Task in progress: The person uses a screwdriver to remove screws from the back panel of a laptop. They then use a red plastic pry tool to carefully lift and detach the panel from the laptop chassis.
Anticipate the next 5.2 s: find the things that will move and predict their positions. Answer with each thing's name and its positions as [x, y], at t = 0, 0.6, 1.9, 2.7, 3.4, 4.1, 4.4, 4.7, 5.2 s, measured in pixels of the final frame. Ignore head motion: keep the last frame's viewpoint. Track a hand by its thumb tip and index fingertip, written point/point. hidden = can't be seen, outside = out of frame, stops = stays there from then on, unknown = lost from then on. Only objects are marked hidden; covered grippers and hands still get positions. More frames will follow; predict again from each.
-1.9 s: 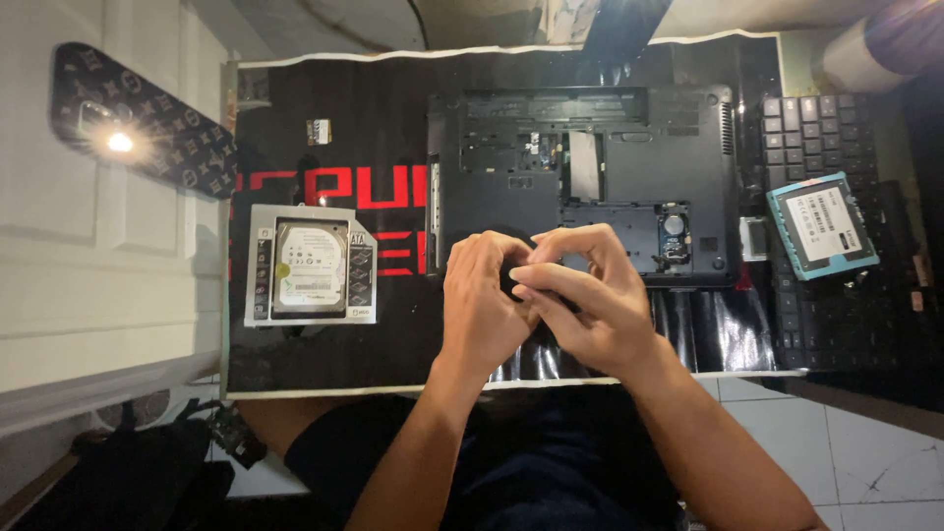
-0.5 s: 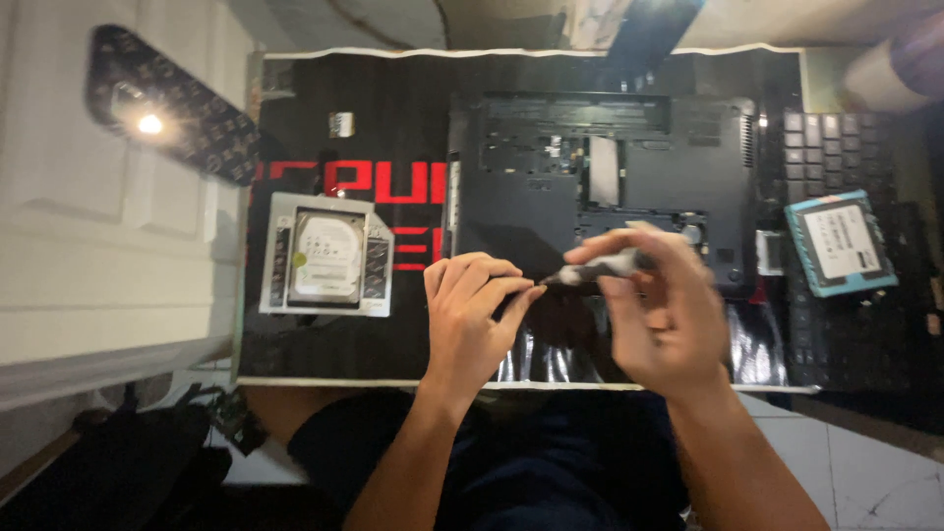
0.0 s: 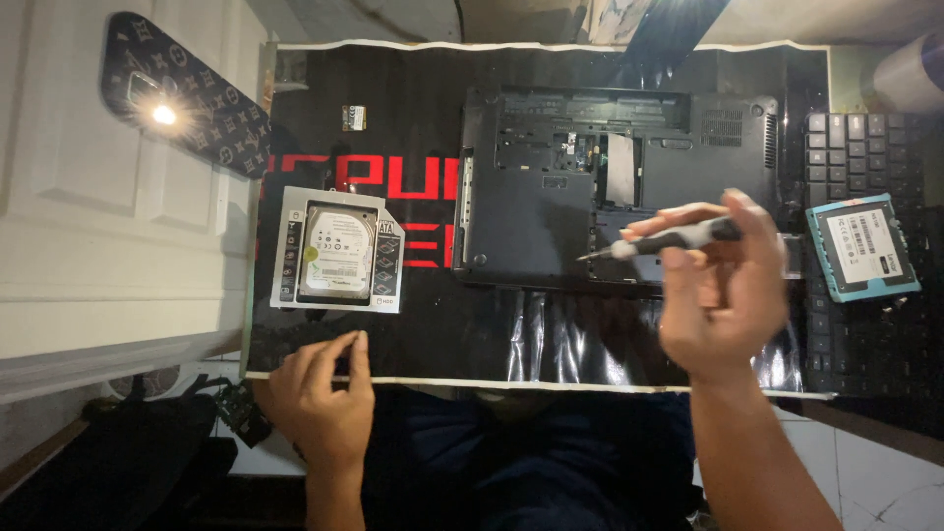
black and white screwdriver: [664, 240] [494, 247] [446, 267] hidden hidden hidden hidden [463, 255] [450, 262]
left hand: [359, 333]/[357, 339] [354, 335]/[335, 328] [476, 261]/[444, 268] [463, 268]/[464, 260] [463, 269]/[465, 245] [458, 260]/[458, 250] [460, 267]/[459, 244] [473, 271]/[478, 251] [458, 272]/[459, 252]
right hand: [673, 245]/[721, 203] [501, 255]/[495, 213] [440, 286]/[425, 250] [443, 270]/[427, 260] [469, 261]/[434, 242] [441, 283]/[433, 267] [442, 283]/[428, 241] [466, 258]/[435, 230] [452, 272]/[421, 243]

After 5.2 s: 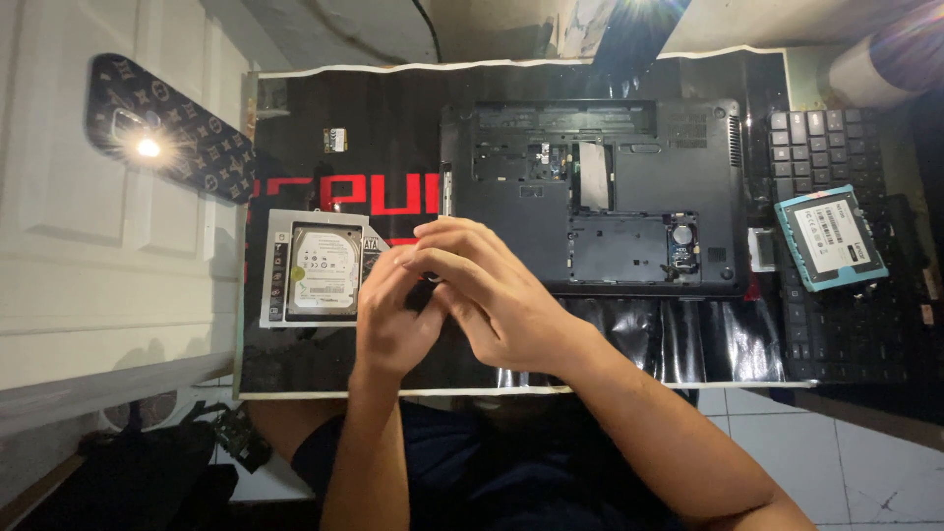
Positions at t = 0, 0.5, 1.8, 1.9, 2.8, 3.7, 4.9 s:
black and white screwdriver: [432, 276] [458, 264] [703, 289] [723, 287] [743, 278] [756, 336] [835, 126]
black laptop: [593, 198] [593, 198] [593, 198] [593, 198] [593, 198] [582, 241] [579, 258]
left hand: [445, 285]/[444, 265] [470, 291]/[448, 266] [396, 329]/[387, 322] [395, 330]/[387, 327] [509, 301]/[474, 257] [468, 337]/[458, 311] [524, 352]/[464, 285]
right hand: [436, 284]/[402, 259] [450, 274]/[441, 233] [737, 286]/[780, 248] [760, 278]/[805, 246] [776, 266]/[808, 231] [782, 329]/[818, 288] [842, 118]/[926, 69]

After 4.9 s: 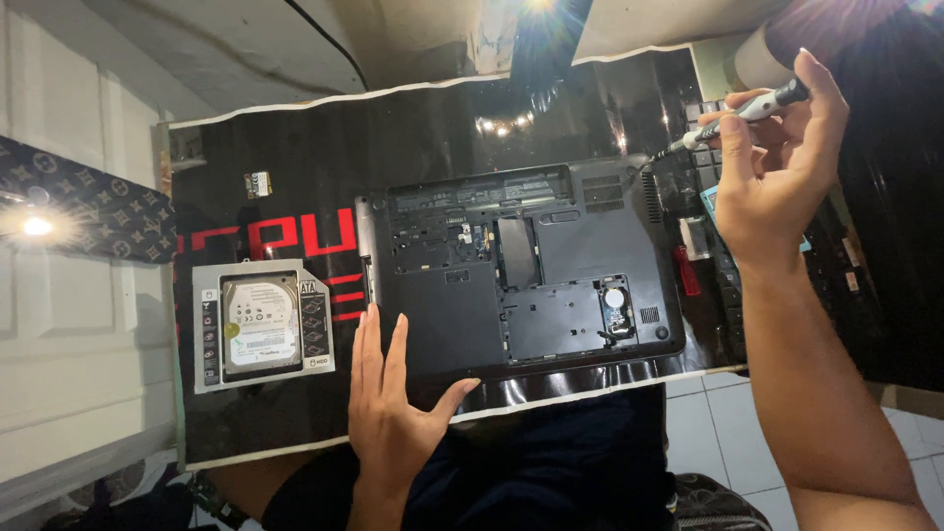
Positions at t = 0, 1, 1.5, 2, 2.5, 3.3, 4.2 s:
black and white screwdriver: [730, 121] [604, 140] [602, 136] [480, 133] [347, 151] [322, 167] [321, 157]
right hand: [736, 112]/[797, 62] [599, 147]/[623, 89] [600, 138]/[629, 83] [481, 139]/[488, 73] [353, 153]/[324, 87] [327, 164]/[281, 124] [326, 162]/[278, 122]

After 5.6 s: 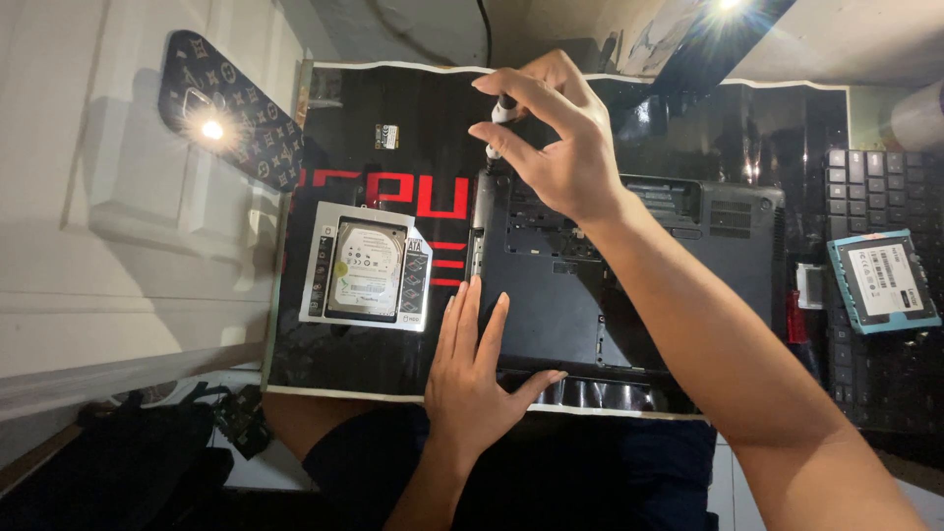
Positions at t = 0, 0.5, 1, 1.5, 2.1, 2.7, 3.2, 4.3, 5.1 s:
right hand: [473, 128]/[484, 87] [491, 129]/[478, 83] [463, 131]/[454, 103] [492, 115]/[453, 62] [465, 125]/[462, 93] [465, 138]/[457, 74] [460, 132]/[456, 90] [476, 132]/[472, 89] [468, 137]/[466, 86]

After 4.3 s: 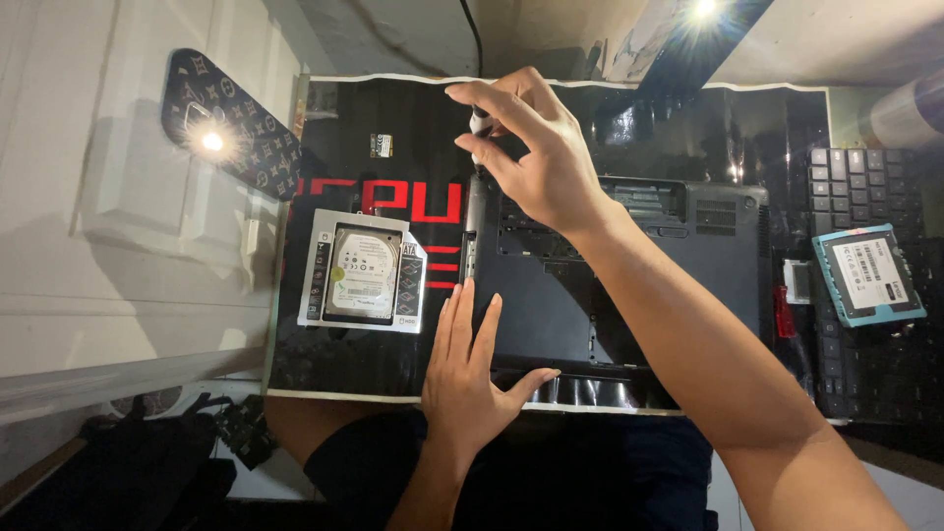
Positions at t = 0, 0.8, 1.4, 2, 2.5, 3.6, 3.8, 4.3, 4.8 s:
black and white screwdriver: [481, 127] [477, 125] [479, 131] [502, 128] [479, 133] [490, 112] [494, 108] [478, 132] [499, 133]
left hand: [557, 368]/[498, 298] [555, 368]/[498, 298] [555, 368]/[498, 298] [556, 367]/[499, 299] [480, 185]/[469, 134] [430, 188]/[446, 150] [441, 192]/[453, 166] [417, 208]/[436, 183] [468, 204]/[461, 188]
right hand: [463, 138]/[456, 97] [456, 143]/[450, 94] [479, 141]/[454, 83] [506, 132]/[498, 66] [468, 138]/[451, 99] [479, 122]/[475, 51] [484, 115]/[480, 47] [476, 134]/[454, 89] [499, 134]/[490, 77]

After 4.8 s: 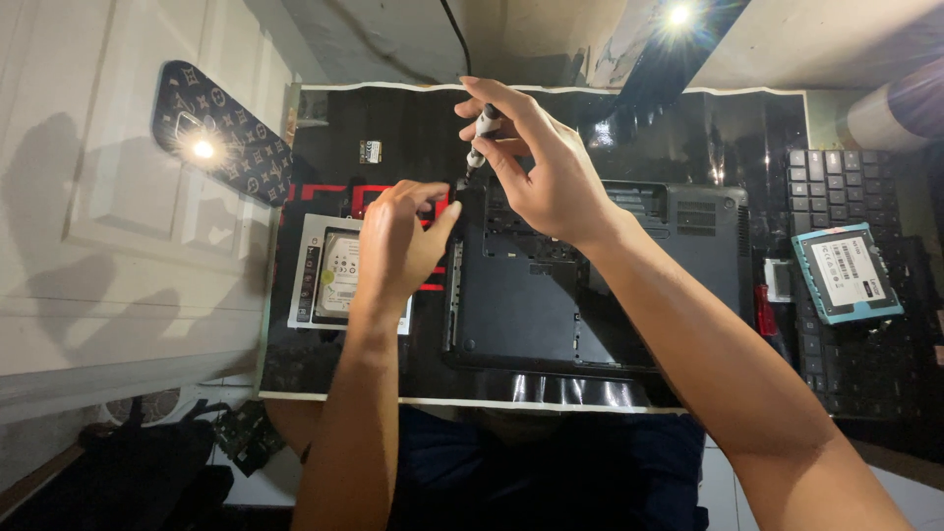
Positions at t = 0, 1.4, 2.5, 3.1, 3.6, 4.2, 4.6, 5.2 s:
black and white screwdriver: [481, 139] [757, 189] [762, 205] stops
left hand: [456, 208]/[450, 192] [528, 401]/[538, 397] [514, 377]/[504, 350] [527, 368]/[482, 312] stops
right hand: [482, 139]/[470, 86] [768, 223]/[754, 200] [638, 389]/[645, 358] [580, 291]/[621, 282] [616, 272]/[625, 221] [573, 250]/[574, 245] stops

